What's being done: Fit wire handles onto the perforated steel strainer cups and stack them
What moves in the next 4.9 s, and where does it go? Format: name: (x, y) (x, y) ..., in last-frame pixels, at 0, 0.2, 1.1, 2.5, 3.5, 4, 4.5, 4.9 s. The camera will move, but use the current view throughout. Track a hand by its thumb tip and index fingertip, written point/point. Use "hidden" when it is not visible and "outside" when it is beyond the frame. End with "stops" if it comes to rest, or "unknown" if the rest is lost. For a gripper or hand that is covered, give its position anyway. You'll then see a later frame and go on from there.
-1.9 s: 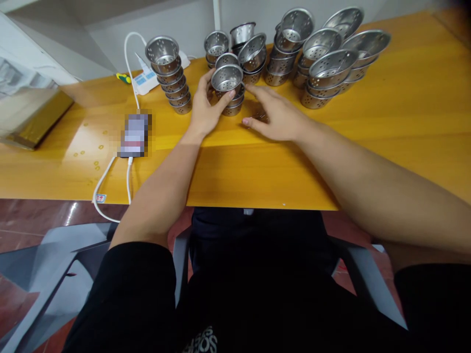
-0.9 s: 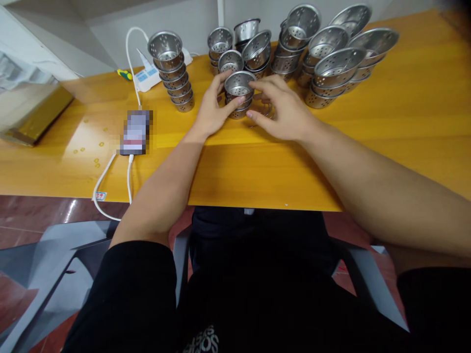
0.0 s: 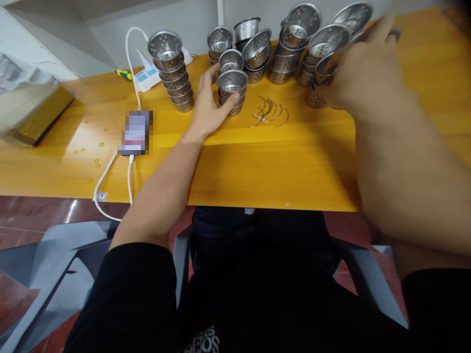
short stack of steel strainer cups: (233, 102) (242, 110) stops
perforated steel strainer cup: hidden hidden (247, 78) (236, 89) (231, 70) (258, 61) (247, 77) (247, 83)
left hand: (226, 97)/(215, 51) (232, 112)/(239, 62) (261, 98)/(259, 53) (239, 96)/(239, 82) (234, 83)/(225, 63) (234, 104)/(230, 65) (243, 104)/(242, 64) (240, 104)/(240, 71)

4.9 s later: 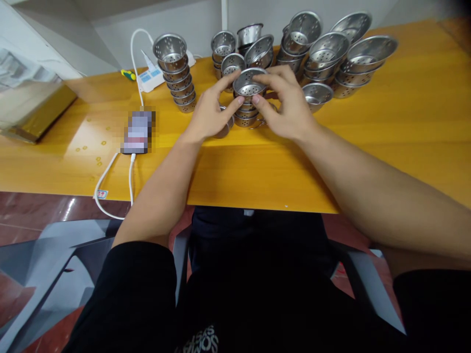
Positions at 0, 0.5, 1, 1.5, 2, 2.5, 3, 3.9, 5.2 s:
short stack of steel strainer cups: (247, 115) (247, 115) (247, 115) hidden hidden hidden hidden (251, 100) (236, 106)
perforated steel strainer cup: (250, 85) (249, 84) (258, 70) (258, 70) (258, 70) (258, 70) (258, 70) (255, 78) hidden
perforated steel strainer cup: (224, 123) (225, 122) (217, 103) (246, 79) (242, 94) (240, 87) (241, 89) (224, 66) (238, 74)
left hand: (243, 106)/(243, 74) (242, 105)/(239, 72) (214, 65)/(222, 77) (246, 52)/(246, 59) (254, 119)/(254, 70) (249, 111)/(246, 75) (245, 115)/(247, 80) (227, 83)/(212, 56) (244, 103)/(237, 49)
right hand: (248, 105)/(245, 79) (246, 103)/(242, 72) (239, 118)/(247, 56) (240, 121)/(241, 108) (243, 133)/(236, 112) (246, 123)/(252, 112) (246, 117)/(246, 109) (253, 113)/(260, 86) (244, 117)/(244, 66)

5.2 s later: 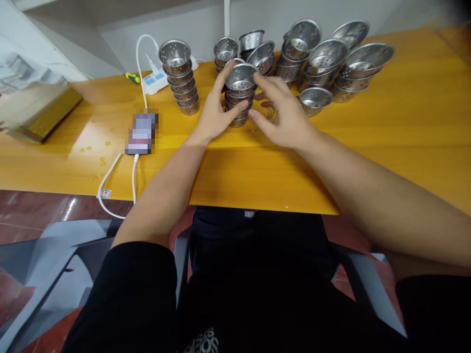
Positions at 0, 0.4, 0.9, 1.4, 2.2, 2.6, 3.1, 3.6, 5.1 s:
short stack of steel strainer cups: (238, 109) (234, 102) (231, 94) (208, 94) (195, 90) stops
perforated steel strainer cup: (241, 79) (234, 73) (230, 70) (205, 69) (190, 66) stops
perforated steel strainer cup: (314, 101) (314, 101) (314, 101) (314, 101) (308, 94) (294, 90) (246, 104) (246, 107) (238, 103)
left hand: (245, 107)/(239, 55) (237, 102)/(212, 60) (260, 117)/(255, 91) (240, 103)/(222, 82) (234, 107)/(229, 94) (244, 110)/(237, 91) (259, 125)/(252, 83) (255, 131)/(254, 94) (244, 122)/(240, 91)
right hand: (245, 120)/(246, 71) (245, 124)/(249, 76) (250, 111)/(257, 77) (250, 115)/(258, 82) (282, 95)/(299, 78) (275, 99)/(286, 106) (249, 129)/(242, 115) (248, 127)/(244, 117) (269, 111)/(273, 105)

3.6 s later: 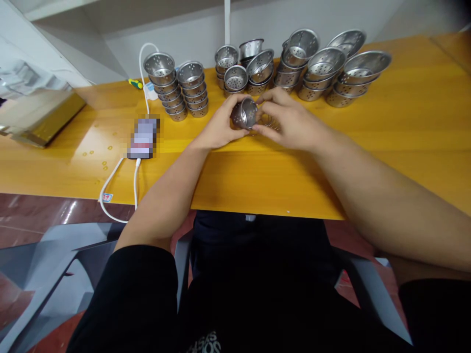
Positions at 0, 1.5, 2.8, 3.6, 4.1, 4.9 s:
perforated steel strainer cup: (235, 78) (235, 78) (235, 78) (237, 78) (232, 88) (268, 81)
left hand: (254, 136)/(253, 99) (244, 127)/(239, 96) (241, 131)/(236, 106) (237, 103)/(240, 78) (232, 106)/(230, 101) (266, 105)/(261, 89)
right hand: (247, 133)/(243, 122) (268, 116)/(272, 110) (286, 98)/(282, 90) (267, 106)/(267, 103) (265, 111)/(263, 106) (265, 106)/(259, 89)

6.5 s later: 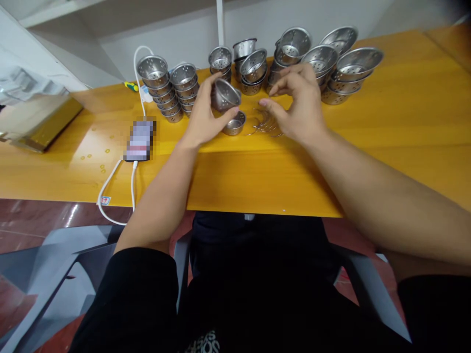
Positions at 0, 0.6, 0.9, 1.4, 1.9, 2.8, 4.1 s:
perforated steel strainer cup: (234, 124) (234, 124) (234, 124) (238, 132) (242, 132) hidden (238, 133)
perforated steel strainer cup: (225, 95) (233, 112) (233, 113) (239, 117) (246, 117) hidden (239, 126)
perforated steel strainer cup: hidden (231, 94) (231, 94) (230, 99) (221, 93) (242, 105) (238, 104)
left hand: (238, 111)/(228, 68) (239, 128)/(235, 98) (238, 130)/(235, 100) (223, 108)/(227, 93) (227, 108)/(221, 103) (249, 125)/(248, 86) (244, 121)/(237, 83)
right hand: (256, 104)/(264, 100) (246, 127)/(239, 109) (244, 129)/(234, 119) (244, 131)/(240, 118) (244, 131)/(251, 120) (248, 122)/(243, 106) (256, 119)/(268, 116)

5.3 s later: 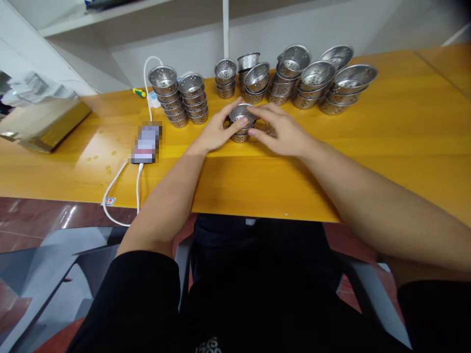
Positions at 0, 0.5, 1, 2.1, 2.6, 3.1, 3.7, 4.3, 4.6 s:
perforated steel strainer cup: (240, 138) (233, 128) stops
perforated steel strainer cup: (241, 132) (233, 121) stops
perforated steel strainer cup: (242, 116) (232, 107) stops
perforated steel strainer cup: (317, 76) (316, 75) (329, 52) (254, 101) (247, 110) (247, 114) (225, 94) (249, 103) (259, 101)
perforated steel strainer cup: (309, 93) (307, 91) (317, 73) (235, 115) (229, 117) (229, 119) (208, 104) (234, 122) (234, 124)
left hand: (246, 122)/(244, 99) (235, 112)/(227, 90) (238, 112)/(231, 83) (257, 129)/(253, 84) (249, 134)/(251, 95) (247, 141)/(252, 101) (228, 102)/(219, 92) (246, 114)/(245, 97) (245, 111)/(243, 104)
right hand: (249, 131)/(243, 109) (310, 98)/(308, 83) (314, 85)/(307, 72) (254, 132)/(255, 122) (258, 131)/(257, 125) (257, 130)/(254, 124) (257, 136)/(270, 128) (251, 123)/(249, 104) (260, 117)/(255, 112)

